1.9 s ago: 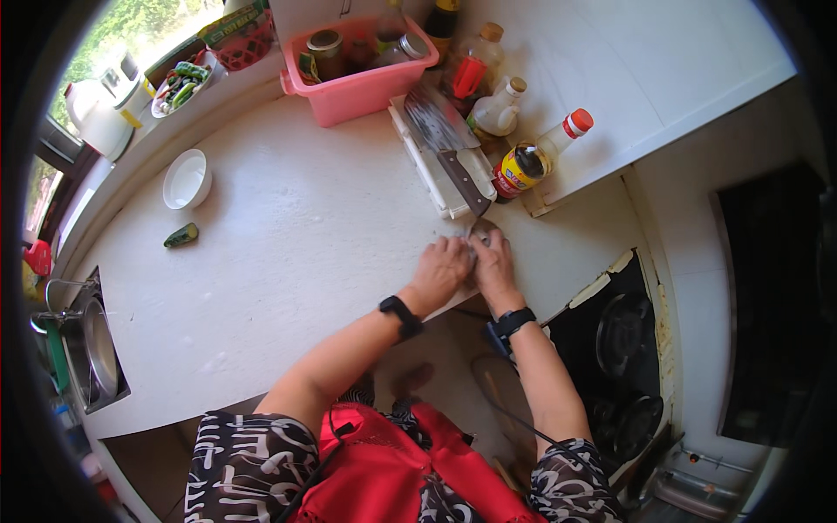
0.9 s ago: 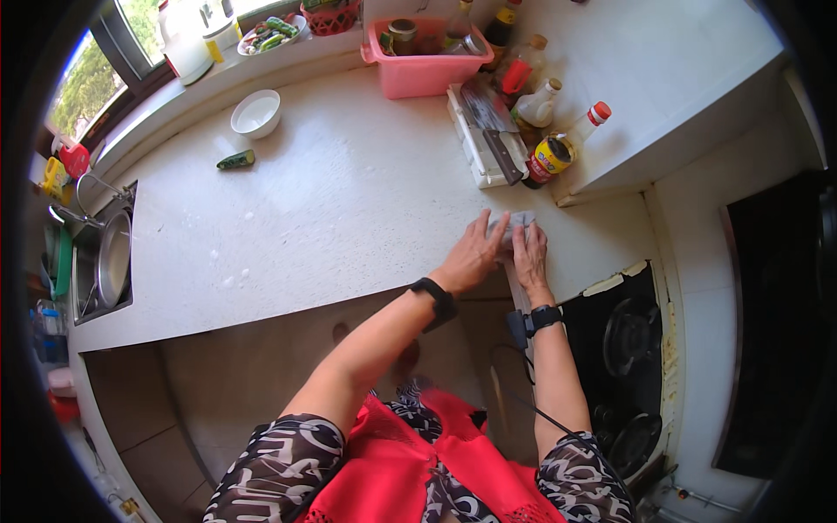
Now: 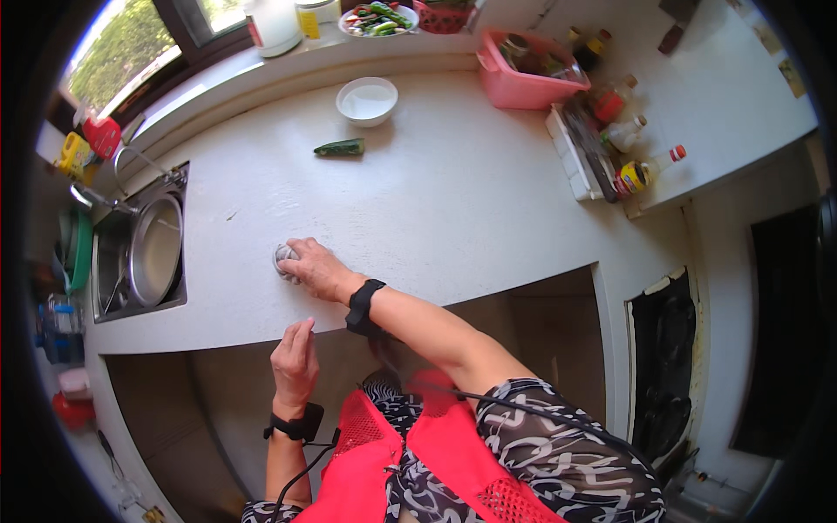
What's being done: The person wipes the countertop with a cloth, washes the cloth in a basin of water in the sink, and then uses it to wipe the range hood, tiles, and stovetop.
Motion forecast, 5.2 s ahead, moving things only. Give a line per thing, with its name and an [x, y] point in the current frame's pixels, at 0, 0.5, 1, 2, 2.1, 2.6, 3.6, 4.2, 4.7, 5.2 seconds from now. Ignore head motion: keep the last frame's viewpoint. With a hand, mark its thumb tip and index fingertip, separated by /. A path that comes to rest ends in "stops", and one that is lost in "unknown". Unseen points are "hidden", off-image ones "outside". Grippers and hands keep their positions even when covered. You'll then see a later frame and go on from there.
grey cleaning cloth: [286, 260] [613, 246] [557, 234] [484, 197] [512, 202] [493, 147] [412, 135] [337, 208] stops
cut cucumber piece: [340, 148] [340, 148] [340, 148] [340, 148] [340, 148] [340, 148] [315, 155] [267, 160] [252, 185] [254, 188]
small empty white bowl: [366, 101] [366, 101] [366, 101] [366, 101] [366, 101] [366, 101] [366, 101] [367, 104] [409, 97] [526, 133]
left hand: [309, 335]/[311, 320] [396, 326]/[407, 312] [396, 332]/[410, 314] [277, 253]/[278, 239] [286, 239]/[287, 226] [311, 190]/[310, 171] [318, 177]/[313, 165] [279, 180]/[278, 176] [264, 209]/[263, 200] [268, 214]/[266, 201]
right hand: [303, 276]/[286, 269] [603, 254]/[613, 236] [543, 253]/[552, 237] [469, 211]/[474, 185] [509, 213]/[519, 190] [487, 166]/[491, 150] [417, 155]/[420, 135] [383, 125]/[386, 126] [414, 123]/[411, 116] [517, 148]/[519, 148]

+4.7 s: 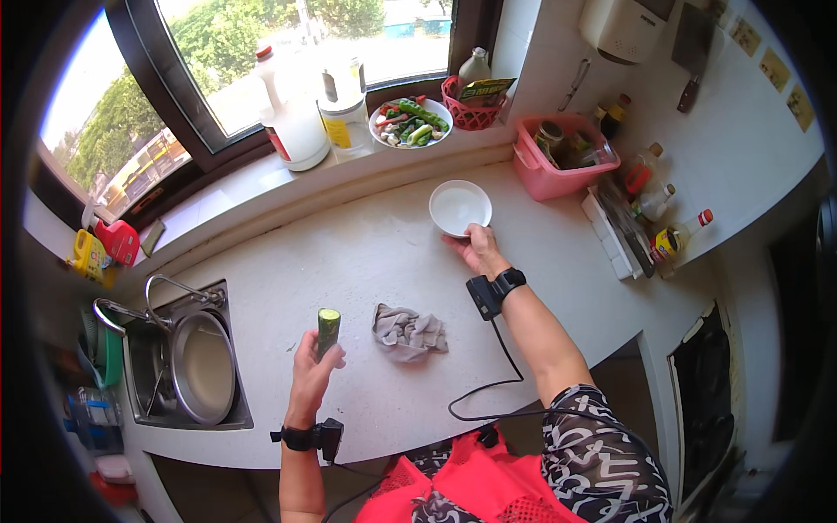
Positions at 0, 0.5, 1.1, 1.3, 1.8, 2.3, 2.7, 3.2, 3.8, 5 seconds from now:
grey cleaning cloth: [408, 333] [408, 333] [395, 331] [403, 332] [519, 213] [387, 211] [282, 305] [520, 214] [257, 249] [529, 256]
cut cucumber piece: [327, 333] [332, 340] [333, 339] [329, 340] [330, 331] [296, 359] [286, 377] [304, 381] [283, 415] [254, 432]
small empty white bowl: [460, 208] [568, 221] stops
left hand: [339, 349]/[333, 336] [346, 356]/[339, 341] [346, 356]/[338, 338] [341, 356]/[332, 338] [341, 349]/[332, 328] [311, 375]/[299, 355] [303, 390]/[289, 372] [315, 394]/[303, 377] [293, 423]/[282, 412] [266, 441]/[255, 428]
right hand: [465, 230]/[458, 219] [559, 233]/[559, 230] [391, 357]/[375, 314] [396, 343]/[385, 330] [498, 220]/[514, 201] [371, 226]/[370, 206] [282, 321]/[267, 316] [499, 219]/[507, 203] [257, 262]/[246, 246] [512, 256]/[522, 244]

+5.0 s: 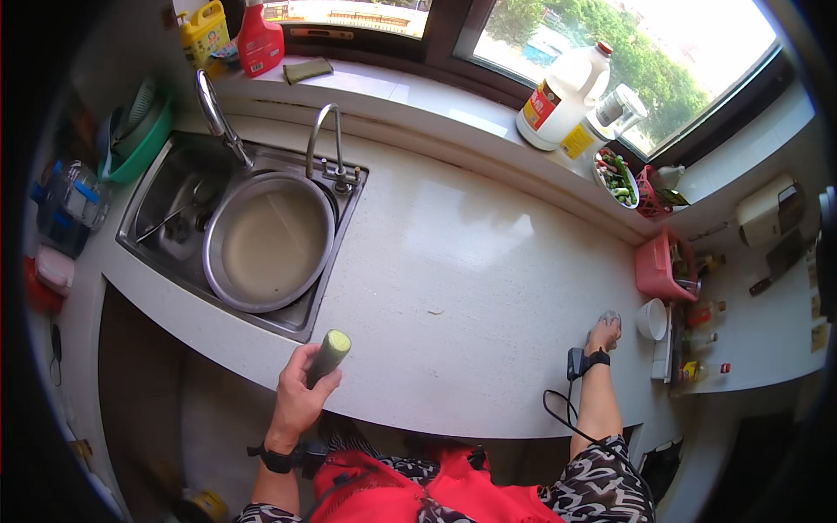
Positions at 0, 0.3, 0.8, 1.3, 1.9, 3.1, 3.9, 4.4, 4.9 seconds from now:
grey cleaning cloth: [608, 324] [536, 239] [357, 255] [544, 322] [520, 326] [510, 399] [495, 422] [261, 324] [443, 394]
cut cucumber piece: [327, 357] [252, 330] [269, 282] [271, 299] [265, 287] [218, 271] [219, 255] [213, 252] [163, 286]
left hand: [337, 375]/[325, 351] [261, 346]/[256, 324] [272, 304]/[274, 279] [273, 318]/[272, 298] [271, 307]/[269, 286] [217, 287]/[223, 267] [215, 271]/[222, 255] [208, 269]/[215, 251] [163, 299]/[166, 284]
right hand: [598, 317]/[608, 312] [527, 253]/[532, 235] [377, 273]/[368, 251] [521, 321]/[529, 314] [532, 329]/[534, 323] [485, 392]/[501, 389] [477, 413]/[495, 413] [256, 340]/[258, 322] [429, 393]/[449, 391]

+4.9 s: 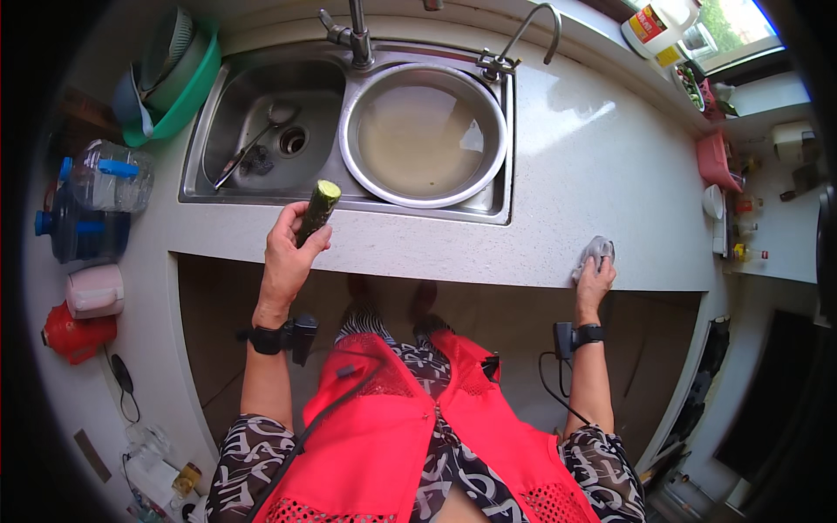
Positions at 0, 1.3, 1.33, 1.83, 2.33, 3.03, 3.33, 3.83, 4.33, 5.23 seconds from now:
grey cleaning cloth: [595, 255] [182, 208] [177, 201] [166, 341] [207, 214] [443, 257] [493, 251] [327, 328] [249, 465] [236, 477]
cut cucumber piece: [318, 211] [134, 321] [136, 325] [141, 373] [127, 434] [182, 478] [204, 501] outside outside outside
left hand: [326, 226]/[317, 208] [176, 325]/[174, 315] [177, 328]/[174, 319] [175, 372]/[169, 366] [205, 360]/[194, 351] [232, 351]/[225, 342] [227, 413]/[223, 403] [262, 497]/[255, 489] [284, 509]/[272, 507] [266, 495]/[262, 496]
right hand: [586, 256]/[598, 252] [189, 224]/[178, 208] [183, 217]/[173, 203] [173, 346]/[168, 346] [218, 225]/[203, 223] [458, 271]/[446, 270] [497, 263]/[484, 274] [328, 333]/[331, 331] [247, 466]/[248, 464] [227, 480]/[229, 476]

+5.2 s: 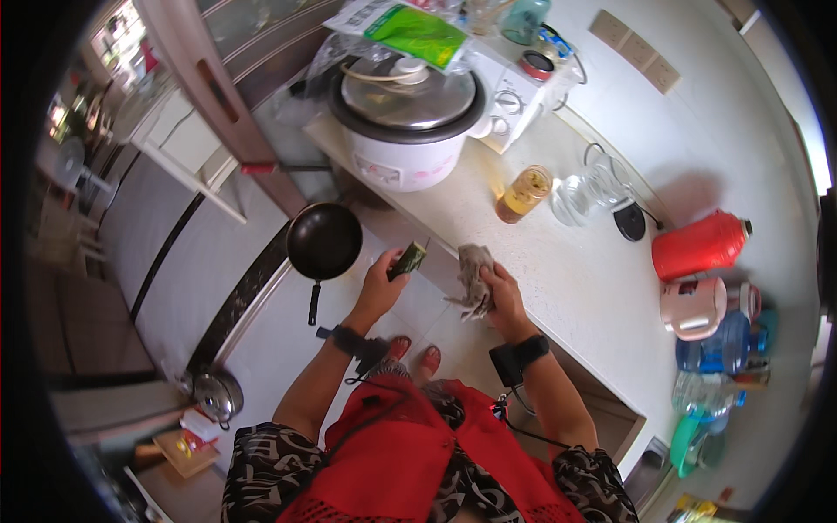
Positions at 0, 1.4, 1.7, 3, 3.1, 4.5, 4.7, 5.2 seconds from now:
grey cleaning cloth: [473, 281] outside outside outside outside outside outside outside
cut cucumber piece: [407, 260] [566, 444] hidden hidden hidden hidden hidden hidden
left hand: [407, 276]/[403, 253] outside outside outside outside outside outside outside
right hand: [484, 268]/[475, 260] outside outside outside outside outside outside outside

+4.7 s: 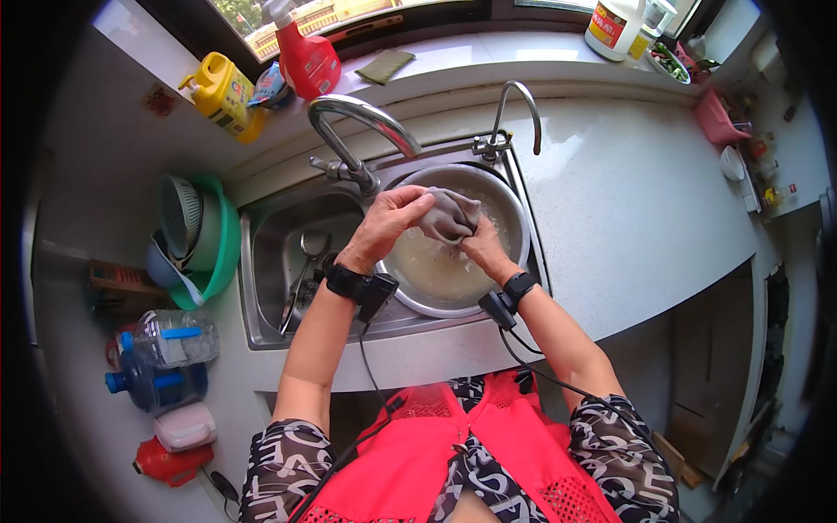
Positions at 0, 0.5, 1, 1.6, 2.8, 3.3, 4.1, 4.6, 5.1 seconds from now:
grey cleaning cloth: [449, 216] [430, 237] [426, 232] [432, 235] [436, 237] [424, 242] [445, 241] [438, 240] [438, 242]
left hand: [431, 198]/[440, 200] [414, 230]/[431, 240] [417, 225]/[434, 218] [421, 231]/[433, 223] [421, 236]/[435, 228] [415, 228]/[431, 230] [412, 230]/[419, 235] [428, 232]/[442, 225] [418, 254]/[418, 241]
right hand: [451, 237]/[454, 211] [428, 244]/[435, 218] [432, 231]/[437, 218] [441, 225]/[446, 218] [452, 220]/[457, 218] [419, 244]/[419, 237] [463, 237]/[473, 229] [439, 219]/[445, 214] [465, 240]/[475, 214]

